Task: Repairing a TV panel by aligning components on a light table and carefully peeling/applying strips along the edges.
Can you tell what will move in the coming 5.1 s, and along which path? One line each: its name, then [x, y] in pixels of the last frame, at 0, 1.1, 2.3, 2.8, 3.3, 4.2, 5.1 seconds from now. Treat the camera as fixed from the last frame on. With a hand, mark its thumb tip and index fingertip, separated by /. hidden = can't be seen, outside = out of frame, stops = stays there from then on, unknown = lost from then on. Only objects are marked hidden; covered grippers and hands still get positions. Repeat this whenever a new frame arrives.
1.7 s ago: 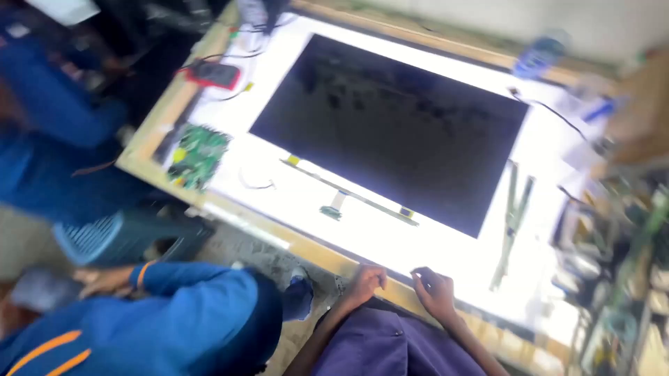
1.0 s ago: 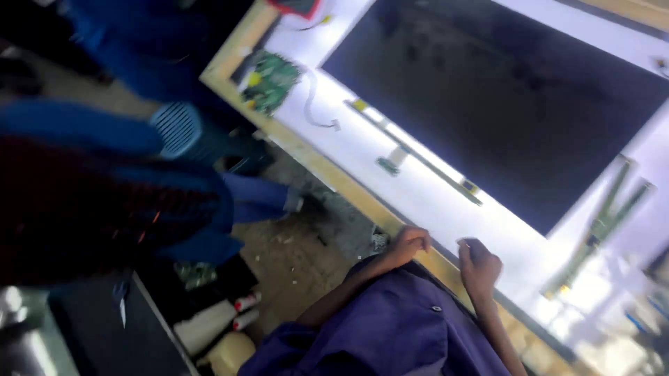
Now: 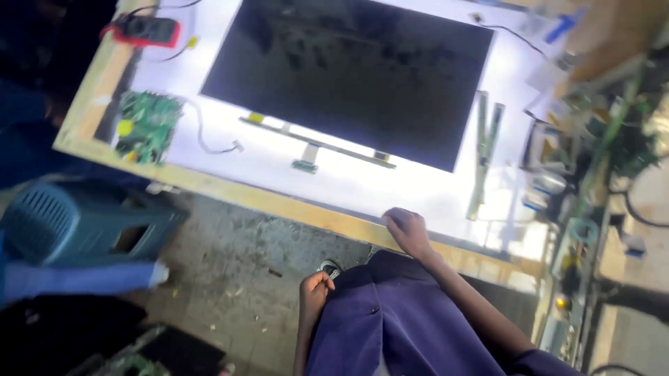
small white round container: hidden [552, 179] [401, 231] [517, 216] [542, 224] [547, 219] [547, 219]
small white cotton wad: hidden hidden hidden [368, 243] [352, 246] [352, 257] hidden
left hand: [325, 288]/[331, 290] [336, 259]/[343, 267] [387, 232]/[386, 233] [368, 243]/[370, 237] [355, 247]/[353, 243] [356, 252]/[354, 256] [354, 233]/[358, 231]
right hand: [386, 218]/[384, 219] [539, 179]/[568, 174] [386, 248]/[406, 221] [513, 215]/[523, 215] [542, 225]/[540, 222] [353, 259]/[347, 252] [578, 47]/[584, 47]

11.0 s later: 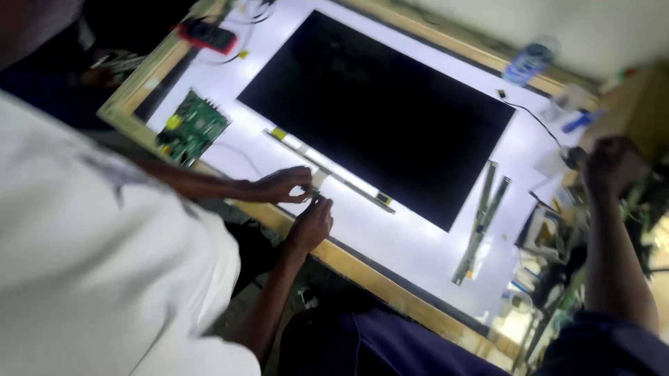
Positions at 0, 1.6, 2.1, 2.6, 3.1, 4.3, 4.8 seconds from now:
small white cotton wad: hidden hidden [191, 362] outside outside outside outside
left hand: [319, 207]/[317, 216] [248, 357]/[249, 345] outside outside outside outside outside

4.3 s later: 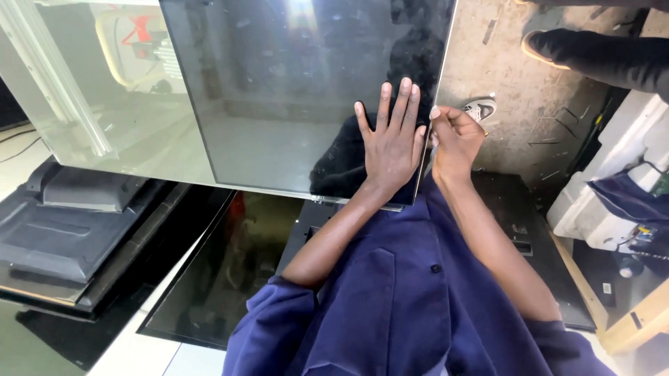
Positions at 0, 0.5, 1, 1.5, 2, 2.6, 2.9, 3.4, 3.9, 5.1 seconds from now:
small white cotton wad: [433, 111] [534, 105] [478, 104] [429, 126] [432, 120] [428, 140] [434, 149] [430, 150] [430, 140] [436, 121]
right hand: [431, 115]/[432, 113] [526, 96]/[524, 98] [475, 104]/[475, 101] [428, 125]/[430, 123] [431, 119]/[432, 120] [426, 141]/[429, 137] [435, 148]/[436, 149] [432, 148]/[432, 149] [429, 142]/[432, 139] [431, 121]/[437, 124]

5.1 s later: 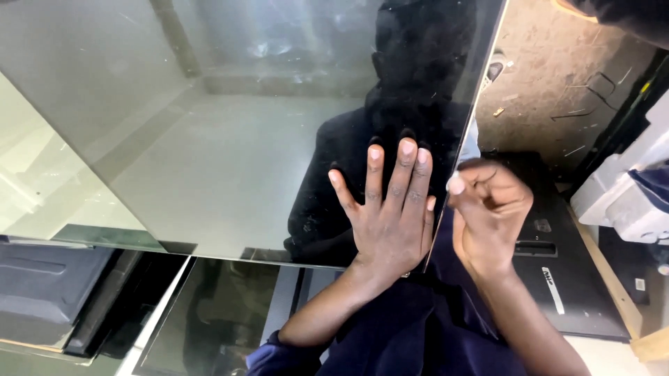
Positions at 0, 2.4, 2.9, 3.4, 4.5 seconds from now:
small white cotton wad: [454, 181] hidden hidden hidden [453, 199]

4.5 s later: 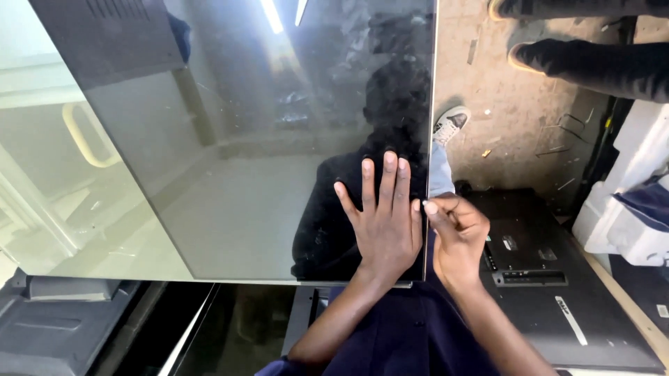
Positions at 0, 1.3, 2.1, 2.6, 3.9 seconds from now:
small white cotton wad: [425, 205] [430, 196] [427, 185] [427, 187] [430, 197]
right hand: [422, 204]/[424, 206] [425, 198]/[432, 187] [427, 185]/[427, 178] [427, 190]/[427, 184] [428, 199]/[432, 188]

